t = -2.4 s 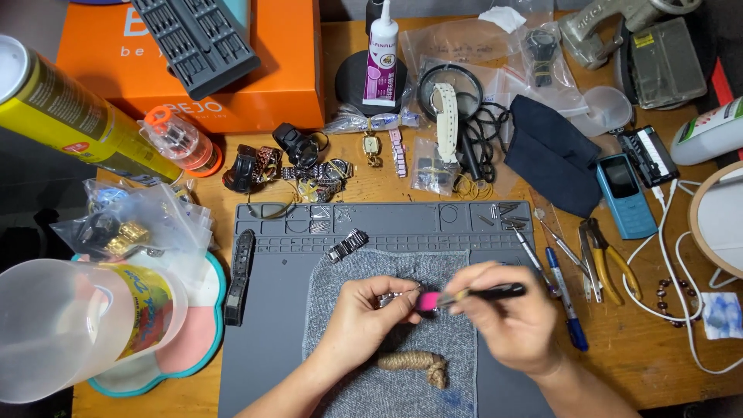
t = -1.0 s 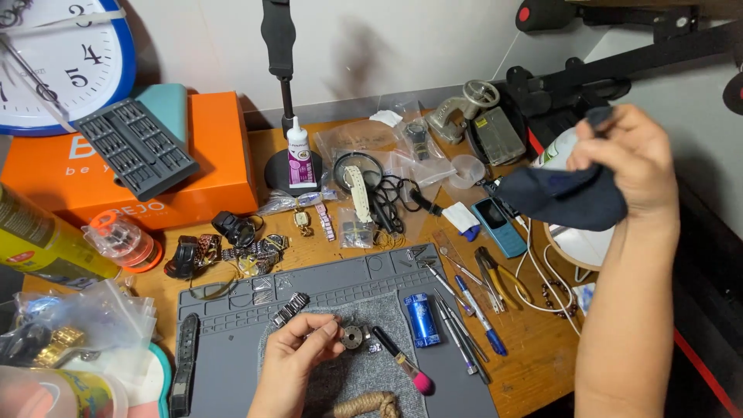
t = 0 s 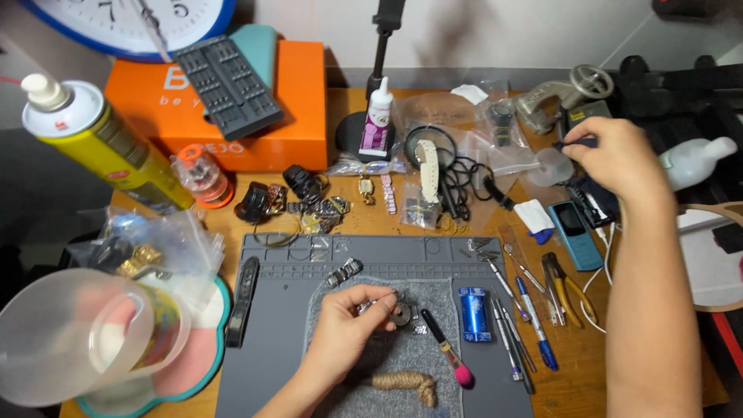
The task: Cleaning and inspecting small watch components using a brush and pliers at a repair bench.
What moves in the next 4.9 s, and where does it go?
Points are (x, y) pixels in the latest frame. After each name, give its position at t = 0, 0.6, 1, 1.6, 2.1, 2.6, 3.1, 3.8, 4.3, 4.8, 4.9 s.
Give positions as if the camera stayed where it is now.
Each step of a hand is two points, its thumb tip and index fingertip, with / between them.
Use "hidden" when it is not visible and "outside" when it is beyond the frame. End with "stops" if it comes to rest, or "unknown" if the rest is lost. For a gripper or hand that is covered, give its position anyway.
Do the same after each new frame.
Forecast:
dark navy cloth: (590, 180) (429, 335) (424, 324) (434, 311) (440, 307) (430, 319) (439, 327) (445, 327) (468, 333) (446, 324) (443, 320)
silver metal watch band: (369, 307) (396, 321) (395, 320) (405, 318) (404, 319) (394, 322) (402, 300) (406, 306) (411, 315) (402, 311) (398, 316)
left hand: (394, 300)/(398, 298) (404, 319)/(405, 324) (411, 319)/(414, 322) (417, 315)/(419, 316) (417, 317)/(420, 316) (415, 314)/(418, 316) (397, 300)/(403, 292) (419, 320)/(425, 290) (421, 326)/(424, 325) (415, 310)/(420, 311) (417, 312)/(419, 318)
right hand: (564, 158)/(562, 149) (414, 307)/(412, 300) (414, 304)/(413, 307) (421, 297)/(419, 298) (421, 306)/(415, 304) (422, 305)/(419, 297) (427, 297)/(420, 293) (426, 302)/(420, 307) (425, 318)/(424, 326) (423, 304)/(418, 300) (423, 300)/(426, 308)

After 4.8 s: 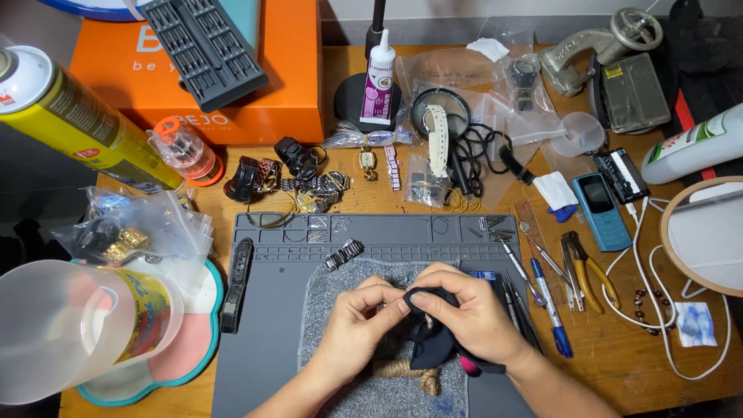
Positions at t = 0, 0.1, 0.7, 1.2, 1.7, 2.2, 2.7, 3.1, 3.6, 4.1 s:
dark navy cloth: (434, 332) (430, 329) (427, 321) (437, 337) (515, 297) (599, 165) (490, 334) (433, 350) (433, 337) (437, 340)
left hand: (409, 304)/(414, 305) (410, 305)/(413, 312) (411, 307)/(410, 317) (407, 314)/(410, 316) (401, 305)/(405, 312) (390, 299)/(394, 309) (400, 299)/(405, 305) (404, 307)/(408, 314) stops
right hand: (417, 299)/(411, 293) (416, 295)/(419, 302) (418, 299)/(415, 301) (416, 309)/(402, 298) (496, 247)/(490, 228) (586, 135)/(567, 133) (470, 268)/(460, 241) (415, 300)/(418, 305) stops

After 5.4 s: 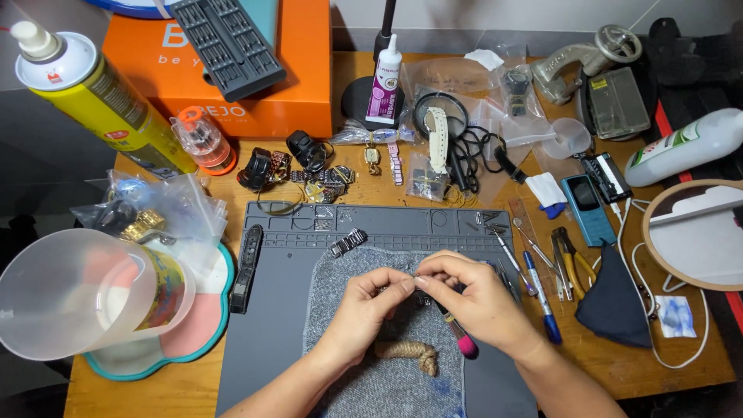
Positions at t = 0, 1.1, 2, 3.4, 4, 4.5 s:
silver metal watch band: (412, 282) (394, 263) (407, 278) (395, 272) (400, 275) (379, 277)
left hand: (412, 284)/(415, 289) (392, 278)/(398, 253) (410, 290)/(403, 265) (401, 275)/(408, 263) (409, 281)/(405, 267) (387, 287)/(377, 261)
right hand: (422, 282)/(418, 281) (439, 272)/(435, 274) (425, 276)/(416, 273) (427, 270)/(420, 267) (428, 268)/(412, 267) (423, 276)/(414, 276)

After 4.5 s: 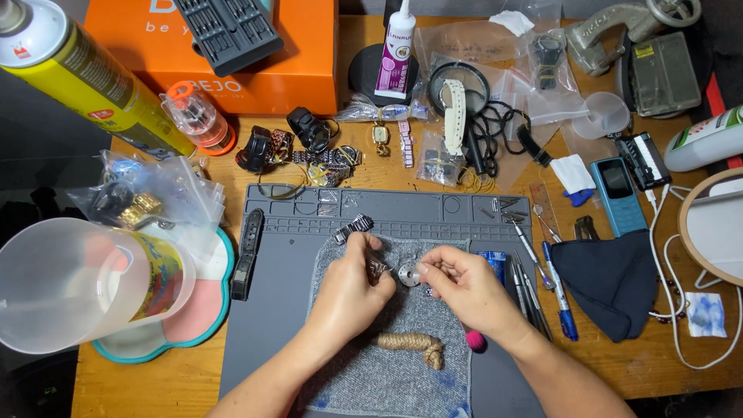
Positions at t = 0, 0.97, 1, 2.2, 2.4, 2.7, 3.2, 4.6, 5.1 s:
silver metal watch band: (378, 268) (390, 271) (390, 271) (392, 266) (393, 262) (392, 269) (393, 267) (401, 267) (400, 266)
left hand: (386, 280)/(377, 252) (395, 286)/(385, 259) (395, 285)/(384, 258) (402, 274)/(394, 255) (400, 264)/(404, 255) (403, 275)/(411, 251) (408, 273)/(407, 269) (413, 272)/(414, 264) (409, 268)/(413, 262)
right hand: (425, 269)/(416, 267) (416, 278)/(404, 283) (416, 279)/(404, 283) (424, 281)/(415, 281) (432, 264)/(421, 262) (433, 257)/(425, 254) (442, 260)/(439, 262) (422, 271)/(417, 269) (423, 269)/(417, 270)

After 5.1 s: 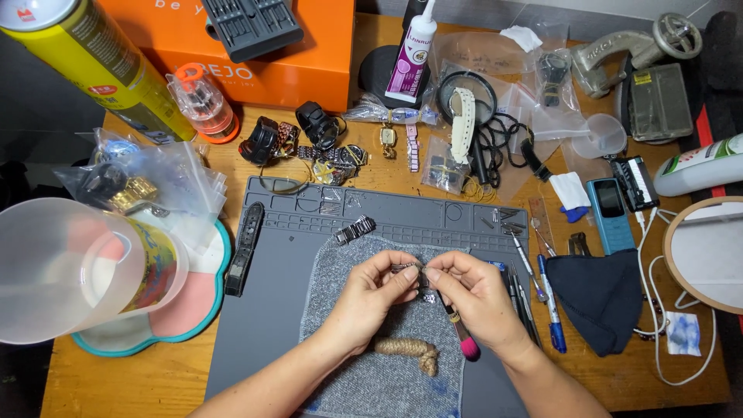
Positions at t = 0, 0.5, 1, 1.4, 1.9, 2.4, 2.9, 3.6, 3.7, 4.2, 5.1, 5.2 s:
silver metal watch band: (406, 269) (405, 271) (418, 280) (408, 276) (407, 275) (408, 276) (408, 275) (407, 271) (402, 270) (421, 284) (411, 274) (412, 275)

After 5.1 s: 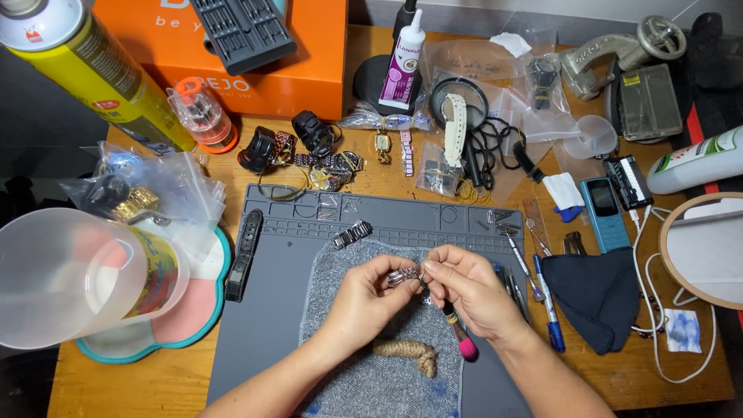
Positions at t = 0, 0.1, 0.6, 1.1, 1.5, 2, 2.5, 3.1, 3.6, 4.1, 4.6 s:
silver metal watch band: (405, 276) (406, 277) (405, 277) (398, 275) (400, 264) (399, 267) (400, 270) (400, 268) (352, 242) (394, 261) (421, 280)
left hand: (418, 285)/(419, 272) (418, 285)/(419, 275) (416, 280)/(418, 280) (413, 279)/(413, 283) (405, 268)/(410, 254) (410, 275)/(408, 261) (411, 276)/(410, 262) (409, 275)/(401, 259) (366, 246)/(348, 227) (401, 271)/(396, 249) (419, 290)/(418, 271)
right hand: (426, 266)/(426, 268) (427, 266)/(426, 268) (425, 269)/(426, 273) (421, 282)/(416, 278) (425, 273)/(420, 268) (422, 273)/(416, 268) (423, 274)/(418, 270) (421, 278)/(417, 270) (388, 295)/(383, 289) (437, 270)/(426, 268) (444, 283)/(434, 268)

